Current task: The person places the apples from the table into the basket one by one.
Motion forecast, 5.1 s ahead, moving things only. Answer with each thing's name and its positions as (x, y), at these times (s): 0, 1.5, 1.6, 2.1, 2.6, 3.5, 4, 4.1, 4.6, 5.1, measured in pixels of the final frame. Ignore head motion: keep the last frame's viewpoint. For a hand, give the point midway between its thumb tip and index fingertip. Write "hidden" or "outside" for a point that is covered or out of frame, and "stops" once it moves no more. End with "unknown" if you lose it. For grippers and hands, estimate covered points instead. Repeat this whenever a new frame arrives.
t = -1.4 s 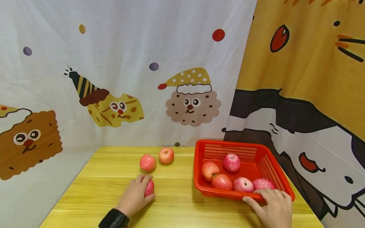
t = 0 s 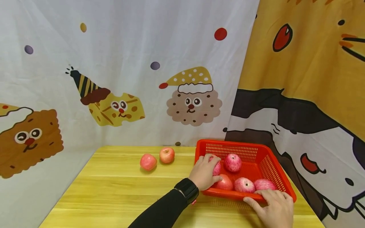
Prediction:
pink striped apple: (214, 167) (213, 173) (213, 173) (212, 172) (206, 173) stops
red-yellow apple: (148, 162) (148, 162) (148, 162) (148, 162) (148, 162) (150, 157) (147, 163) (147, 163) (145, 168) (145, 173)
left hand: (223, 169) (219, 170) (219, 170) (215, 166) (178, 165) (157, 160) (154, 164) (153, 165) (151, 169) (151, 174)

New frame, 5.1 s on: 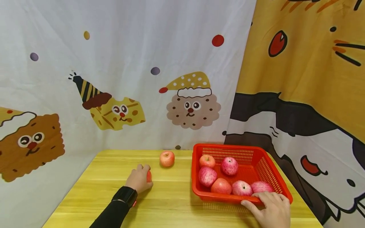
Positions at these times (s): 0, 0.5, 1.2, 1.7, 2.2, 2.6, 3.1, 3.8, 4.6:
red-yellow apple: (145, 176) (146, 179) (193, 160) (225, 166) (225, 161) stops
red plastic basket: (239, 174) (239, 174) (232, 172) stops
left hand: (152, 177) (152, 180) (201, 162) (219, 179) (219, 177) (185, 148) (177, 161) (176, 165) (176, 167)

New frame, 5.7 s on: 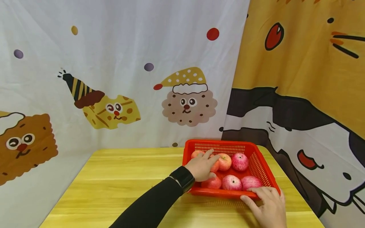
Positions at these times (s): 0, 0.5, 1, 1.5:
left hand: (219, 167) (217, 174) (207, 170) (143, 166)

